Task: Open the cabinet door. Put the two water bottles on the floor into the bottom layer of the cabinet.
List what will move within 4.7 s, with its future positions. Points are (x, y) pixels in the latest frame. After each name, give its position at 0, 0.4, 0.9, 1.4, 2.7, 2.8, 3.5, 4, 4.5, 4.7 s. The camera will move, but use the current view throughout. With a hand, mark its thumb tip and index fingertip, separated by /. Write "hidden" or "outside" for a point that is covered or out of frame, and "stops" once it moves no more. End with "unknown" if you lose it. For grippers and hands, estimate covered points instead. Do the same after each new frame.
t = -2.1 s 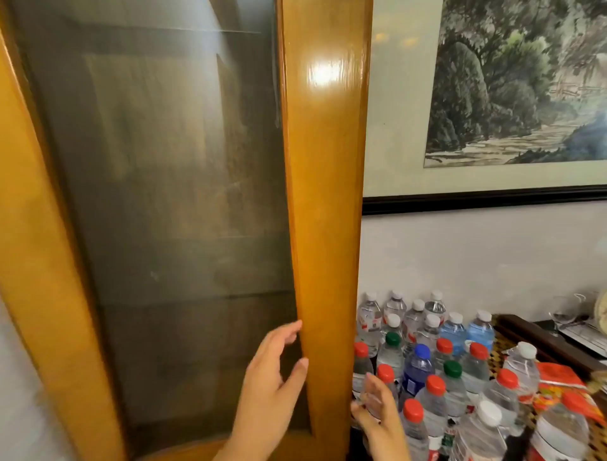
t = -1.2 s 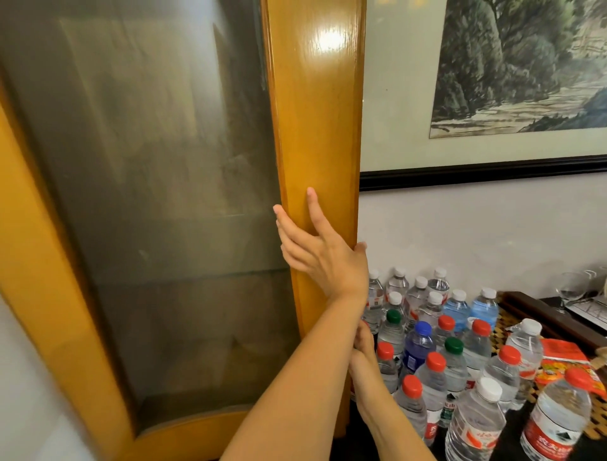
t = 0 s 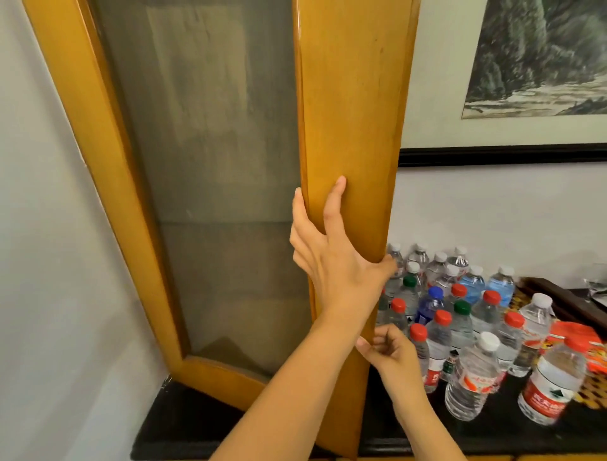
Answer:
wooden cabinet door with glass panel: (232, 176) (207, 209) (125, 235) (20, 255) (13, 273) (83, 402) stops
left hand: (399, 254)/(346, 178) (331, 386)/(226, 248) outside unknown
right hand: (353, 339)/(362, 336) outside outside outside outside outside outside outside outside outside

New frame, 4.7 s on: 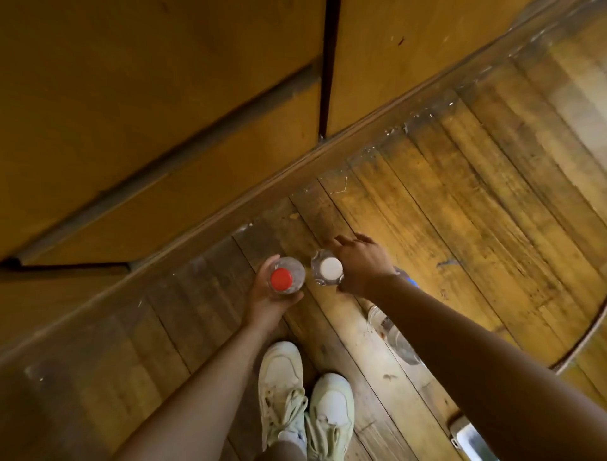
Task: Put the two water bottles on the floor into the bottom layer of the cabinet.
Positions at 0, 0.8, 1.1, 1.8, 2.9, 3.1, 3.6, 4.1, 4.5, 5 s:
left hand: (298, 298)/(282, 259) outside unknown
right hand: (332, 280)/(324, 240) outside/(499, 460) unknown

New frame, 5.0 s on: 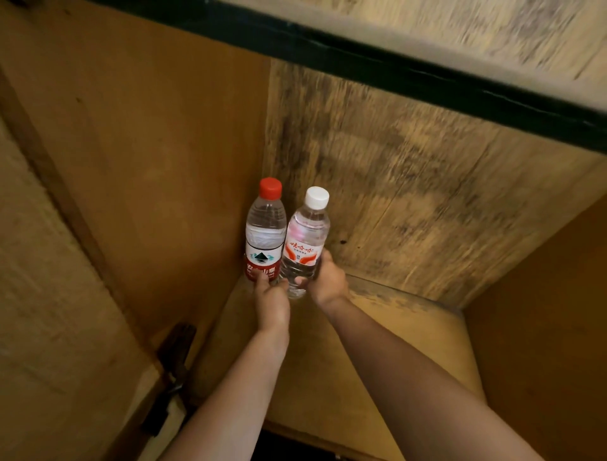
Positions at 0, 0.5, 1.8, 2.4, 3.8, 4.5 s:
red-capped water bottle: (265, 233) (267, 221) (264, 218) stops
white-capped water bottle with red and white label: (304, 244) (303, 233) (299, 227) stops
left hand: (288, 285)/(267, 264) (285, 283)/(268, 253) (309, 349)/(317, 321) outside outside outside
right hand: (296, 274)/(313, 253) (299, 258)/(310, 243) (360, 385)/(352, 372) outside outside outside

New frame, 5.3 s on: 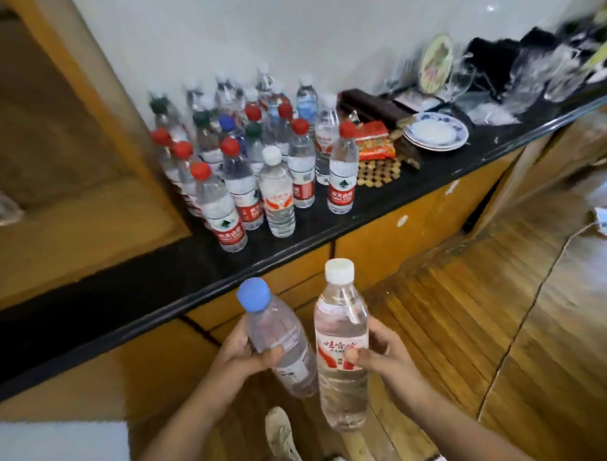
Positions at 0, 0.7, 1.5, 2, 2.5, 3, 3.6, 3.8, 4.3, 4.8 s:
blue-capped water bottle: (281, 340) outside (3, 222) (21, 227) (21, 206) (0, 182) outside outside outside outside
white-capped water bottle with red and white label: (341, 347) (158, 235) (118, 220) (113, 218) (90, 199) (56, 178) (44, 171) (42, 169) (36, 165) (31, 164)
left hand: (284, 356)/(278, 315) outside (23, 226)/outside (40, 249)/(5, 244) (44, 224)/(9, 216) (23, 203)/outside (35, 203)/(16, 198) (28, 204)/(13, 193) (20, 201)/(6, 183) (13, 199)/(10, 185)
right hand: (342, 363)/(335, 326) (60, 235)/(79, 209) (61, 224)/(70, 196) (59, 233)/(70, 198) (57, 218)/(61, 185) (38, 196)/(44, 166) (36, 192)/(41, 167) (34, 188)/(43, 165) (34, 174)/(42, 163) (38, 185)/(49, 172)

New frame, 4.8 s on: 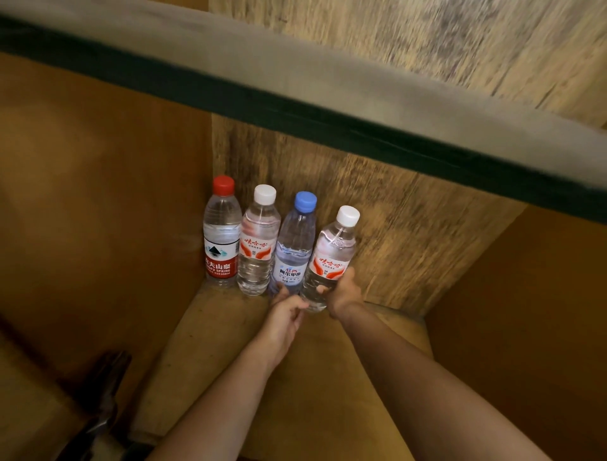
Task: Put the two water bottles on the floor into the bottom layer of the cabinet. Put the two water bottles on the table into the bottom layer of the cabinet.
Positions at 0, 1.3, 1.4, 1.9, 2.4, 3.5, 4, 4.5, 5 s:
red-capped water bottle: hidden outside outside outside outside (377, 380) (380, 294) (375, 283) (370, 274)
white-capped water bottle with red and white label: hidden outside outside outside outside (448, 414) (419, 311) (416, 302) (407, 289)
left hand: (306, 307)/(305, 278) outside outside outside outside (382, 421)/(369, 359) (389, 329)/(366, 283) (378, 322)/(352, 311) (371, 299)/(364, 302)
right hand: (320, 286)/(336, 276) outside outside outside outside (407, 434)/(456, 387) (392, 327)/(428, 302) (392, 322)/(417, 302) (388, 310)/(409, 296)

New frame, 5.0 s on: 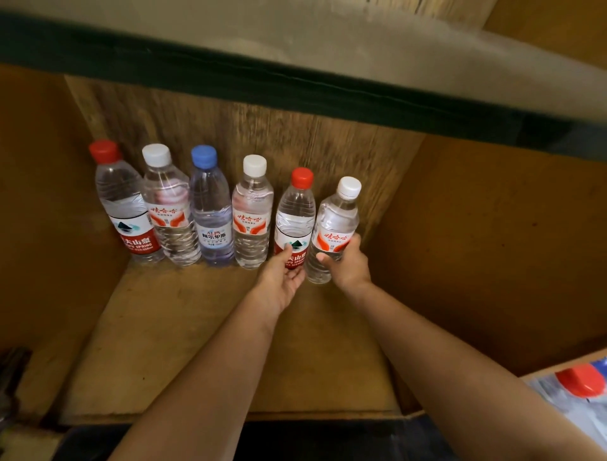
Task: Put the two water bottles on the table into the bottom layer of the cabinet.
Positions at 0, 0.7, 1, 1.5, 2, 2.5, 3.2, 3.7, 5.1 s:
white-capped water bottle with red and white label: (334, 231) (327, 220) stops
red-capped water bottle: (512, 395) (512, 395) (512, 395) (512, 395) (512, 395) (517, 393) (524, 435) (470, 456) (122, 242)
red-capped water bottle: (591, 435) (591, 435) (591, 435) (591, 435) (591, 435) (591, 435) (599, 453) (568, 458) (367, 270)
left hand: (298, 246)/(297, 250) (288, 247)/(287, 245) (288, 245)/(288, 246) (302, 319)/(311, 304) (448, 452)/(458, 428) (558, 433)/(518, 372) outside/(516, 398) outside/(458, 416) (143, 244)/(102, 222)
right hand: (318, 254)/(340, 237) (313, 243)/(337, 227) (312, 243)/(336, 229) (337, 318)/(340, 287) outside outside outside outside/(582, 442) (330, 290)/(368, 272)

